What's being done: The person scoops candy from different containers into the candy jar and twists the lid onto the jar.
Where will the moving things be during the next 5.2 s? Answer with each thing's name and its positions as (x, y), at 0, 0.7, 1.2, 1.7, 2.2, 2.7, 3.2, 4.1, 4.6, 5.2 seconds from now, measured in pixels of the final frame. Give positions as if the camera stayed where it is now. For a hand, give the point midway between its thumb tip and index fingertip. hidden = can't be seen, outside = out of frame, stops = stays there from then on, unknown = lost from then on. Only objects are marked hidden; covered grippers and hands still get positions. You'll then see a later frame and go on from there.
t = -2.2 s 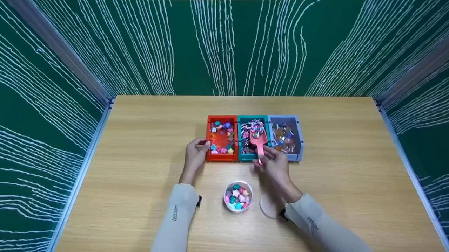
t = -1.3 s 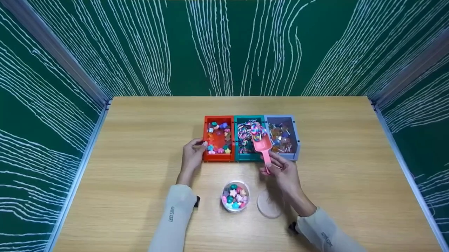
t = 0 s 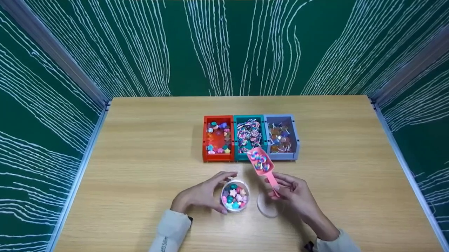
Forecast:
pink plastic scoop: (263, 167) (253, 187) (251, 195) (251, 198) (251, 199) (253, 199) (259, 187) (267, 160) (261, 156) (259, 153)
scoopful of swirl lollipop candies: (259, 160) (248, 181) (245, 190) (244, 194) (242, 195) (235, 194) hidden hidden hidden hidden
left hand: (243, 188) (244, 193) (244, 192) (244, 193) (244, 193) (244, 194) (244, 193) (211, 142) stops
right hand: (283, 178) (276, 195) (277, 202) (275, 204) (272, 207) (274, 207) (284, 193) (286, 168) (279, 165) (278, 162)

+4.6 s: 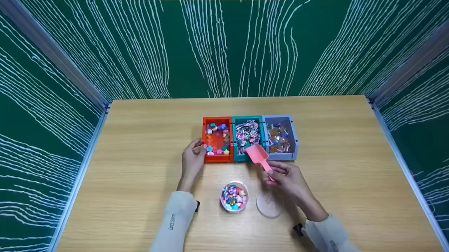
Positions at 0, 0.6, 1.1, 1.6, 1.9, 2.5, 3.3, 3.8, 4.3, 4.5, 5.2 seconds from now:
pink plastic scoop: (260, 157) (258, 154) (256, 152) (253, 148) (253, 150) (251, 149) (251, 148) stops
right hand: (277, 165) (276, 162) (272, 156) (269, 150) (267, 151) (266, 149) (266, 152) (265, 147) (266, 143) (266, 144) (260, 138)

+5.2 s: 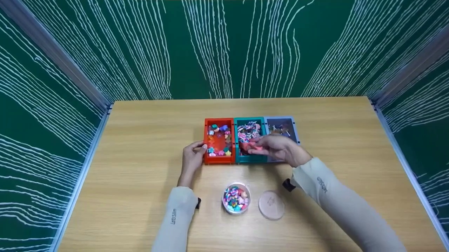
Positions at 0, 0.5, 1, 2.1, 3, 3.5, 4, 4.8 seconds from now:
right hand: (262, 139) (261, 139) (263, 143) (261, 149) (261, 152) (264, 152) stops

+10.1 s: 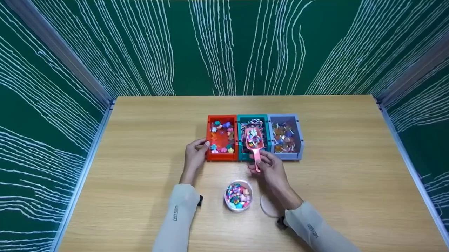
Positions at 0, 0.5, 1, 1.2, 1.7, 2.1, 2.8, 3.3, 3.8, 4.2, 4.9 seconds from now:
pink plastic scoop: (255, 145) (258, 152) (262, 158) (264, 163) (264, 171) (264, 180) (259, 192) (257, 195) stops
scoopful of swirl lollipop candies: (254, 137) (254, 144) (259, 152) (259, 157) (260, 165) (259, 173) (252, 186) (250, 190) (249, 192) (248, 193) (246, 194)
left hand: (217, 139) (217, 139) (216, 139) (215, 142) (226, 156) (244, 183) (249, 192) stops
right hand: (268, 153) (271, 161) (277, 169) (279, 173) (282, 181) (282, 189) (280, 200) (279, 203) (278, 205) (275, 205) (273, 205)

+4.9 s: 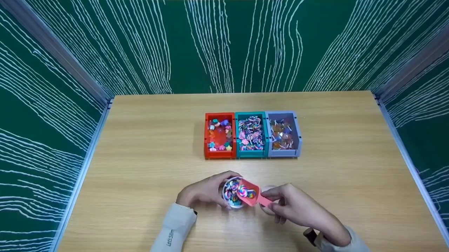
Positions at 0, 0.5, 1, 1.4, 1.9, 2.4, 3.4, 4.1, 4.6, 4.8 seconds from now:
pink plastic scoop: (253, 195) (252, 195) (257, 190) (264, 172) (266, 161) (262, 155) (258, 152) (255, 150) stops
left hand: (247, 190) (247, 190) (247, 191) (246, 190) (235, 163) (214, 141) (216, 137) stops
right hand: (271, 202) (270, 201) (277, 195) (288, 179) (286, 170) (280, 164) (272, 159) (266, 153) (265, 147) (265, 145)

